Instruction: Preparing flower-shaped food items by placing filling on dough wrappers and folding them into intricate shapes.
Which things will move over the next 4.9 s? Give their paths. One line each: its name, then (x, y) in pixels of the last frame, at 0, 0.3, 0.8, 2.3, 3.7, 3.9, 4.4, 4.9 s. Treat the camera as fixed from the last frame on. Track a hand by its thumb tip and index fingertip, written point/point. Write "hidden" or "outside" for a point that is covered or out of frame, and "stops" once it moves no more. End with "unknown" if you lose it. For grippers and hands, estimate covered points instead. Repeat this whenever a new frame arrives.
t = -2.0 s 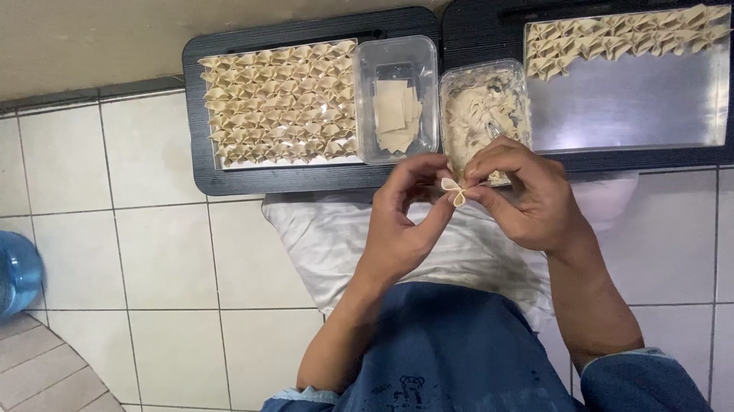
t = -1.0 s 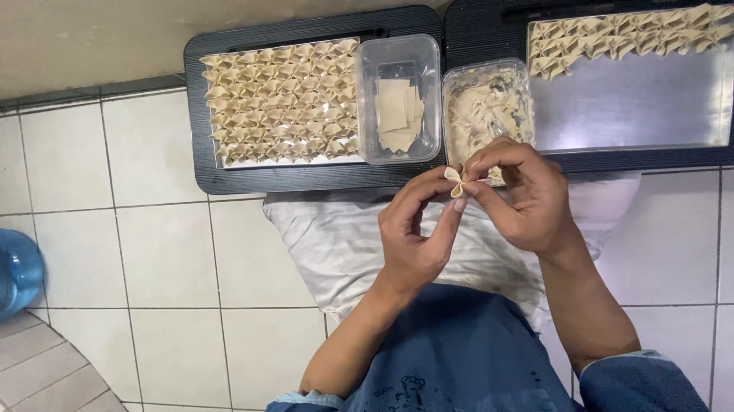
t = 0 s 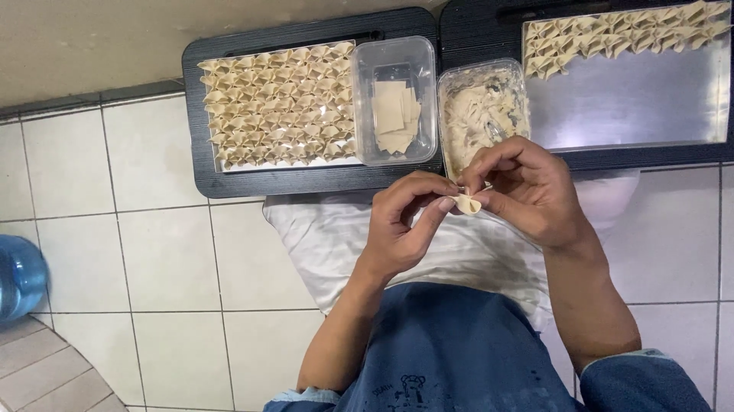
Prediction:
flower-shaped dumpling: (467, 204) (462, 191) (459, 180) (451, 174) (447, 175) (447, 177) (454, 180) (457, 191)
left hand: (451, 198)/(454, 190) (446, 194)/(439, 194) (464, 197)/(458, 188) (442, 185)/(438, 179) (444, 189)/(441, 183) (441, 189)/(441, 184) (446, 193)/(445, 189) (448, 198)/(445, 194)
right hand: (476, 198)/(483, 175) (477, 190)/(486, 167) (470, 182)/(483, 160) (460, 189)/(474, 178) (454, 183)/(463, 175) (462, 179)/(464, 183) (466, 178)/(472, 183) (461, 193)/(480, 176)

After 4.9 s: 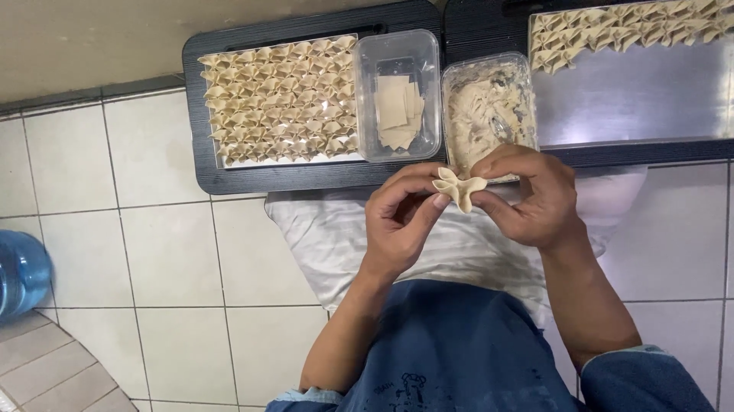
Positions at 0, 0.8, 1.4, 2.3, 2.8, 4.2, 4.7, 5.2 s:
flower-shaped dumpling: (459, 189) (453, 193) (455, 195) (456, 205) (461, 212) (462, 212) (464, 205) (468, 205)
left hand: (449, 197)/(446, 192) (447, 200)/(446, 195) (452, 203)/(450, 190) (458, 212)/(450, 199) (457, 213)/(451, 202) (457, 217)/(453, 204) (451, 213)/(453, 197) (467, 226)/(463, 199)
right hand: (463, 191)/(482, 174) (455, 193)/(467, 187) (458, 190)/(473, 181) (460, 201)/(475, 188) (465, 206)/(476, 203) (467, 206)/(480, 201) (465, 202)/(480, 199) (475, 198)/(489, 197)

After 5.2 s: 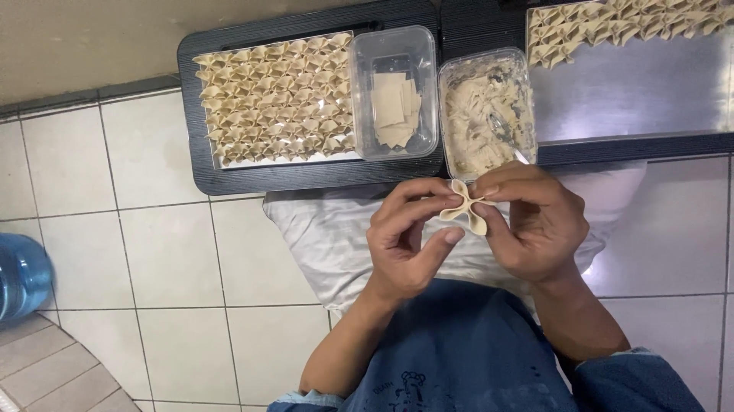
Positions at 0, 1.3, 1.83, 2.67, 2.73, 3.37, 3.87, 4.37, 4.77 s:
right hand: (472, 198)/(486, 198) (470, 206)/(488, 195) (471, 211)/(495, 193) (469, 210)/(498, 187) (470, 211)/(498, 187) (469, 213)/(495, 189) (470, 214)/(497, 192) (471, 215)/(497, 194) (471, 211)/(499, 186)

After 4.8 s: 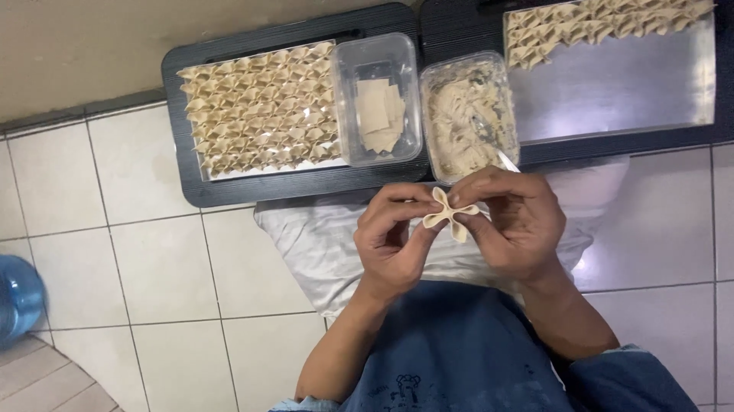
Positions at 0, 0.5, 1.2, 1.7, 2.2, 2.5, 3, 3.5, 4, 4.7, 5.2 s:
flower-shaped dumpling: (450, 213) (492, 183) (561, 58) (556, 57) (559, 52) stops
clear plastic container lid: (378, 100) (378, 100) (378, 100) (378, 100) (378, 100) (378, 100) (378, 100) (378, 100) (371, 102) (377, 101) (370, 114)
left hand: (448, 216)/(441, 210) (482, 182)/(494, 170) (471, 186)/(482, 176) (471, 185)/(483, 174) (471, 189)/(482, 180) (466, 187)/(477, 179) (395, 157)/(378, 122) (399, 164)/(388, 140) (386, 158)/(378, 158) (355, 139)/(346, 132) (329, 143)/(333, 142)
right hand: (454, 212)/(478, 187) (513, 173)/(514, 168) (582, 57)/(579, 51) (580, 56)/(576, 51) (577, 52)/(578, 48) (615, 52)/(623, 29) (579, 95)/(574, 87) (450, 139)/(442, 124) (425, 116)/(421, 100) (418, 125)/(414, 105) (421, 113)/(414, 93)

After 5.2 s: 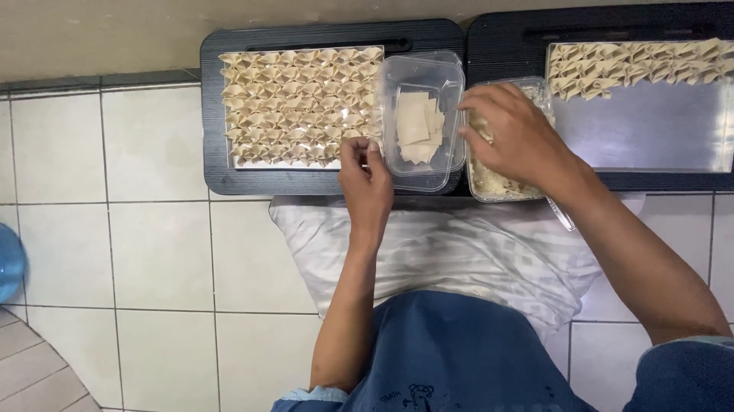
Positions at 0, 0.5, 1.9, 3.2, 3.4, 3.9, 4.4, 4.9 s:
clear plastic container lid: (420, 122) (347, 131) (402, 126) (424, 113) stops
small stack of square dough wrappers: (414, 118) (410, 114) (485, 58) (425, 121) stops
left hand: (373, 145)/(375, 144) (311, 156)/(317, 154) (360, 150)/(361, 147) (389, 140)/(381, 118) (392, 140)/(379, 110) (399, 150)/(395, 123) (401, 150)/(396, 123) (408, 148)/(404, 124)
right hand: (468, 128)/(463, 108) (426, 146)/(411, 108) (498, 61)/(493, 39) (461, 95)/(454, 67) (462, 93)/(455, 61) (465, 88)/(458, 63) (465, 72)/(455, 55) (447, 128)/(443, 101)

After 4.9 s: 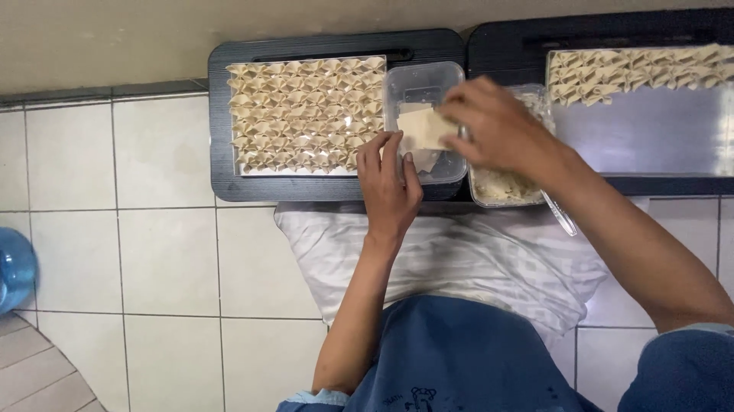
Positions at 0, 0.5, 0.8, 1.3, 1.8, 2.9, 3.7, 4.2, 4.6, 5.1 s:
single square dough wrapper: hidden (434, 124) (445, 116) (453, 174) (449, 172) (453, 173) (451, 175) (452, 174) (464, 176) (465, 177)
metal fork: (549, 201) (549, 201) (549, 201) (547, 189) (544, 178) (568, 155) (573, 153) (586, 150) (584, 161) (578, 173)
left hand: (407, 155)/(402, 131) (415, 159)/(412, 137) (421, 161)/(417, 138) (442, 172)/(452, 175) (443, 179)/(446, 171) (449, 177)/(454, 172) (445, 181)/(447, 164) (443, 177)/(455, 181) (452, 176)/(467, 178) (454, 181)/(463, 199)
right hand: (445, 134)/(441, 108) (443, 143)/(435, 127) (456, 112)/(452, 109) (499, 175)/(493, 139) (570, 208)/(560, 181) (592, 139)/(573, 142) (594, 140)/(579, 147) (622, 134)/(607, 142) (630, 141)/(611, 150) (614, 172)/(588, 165)

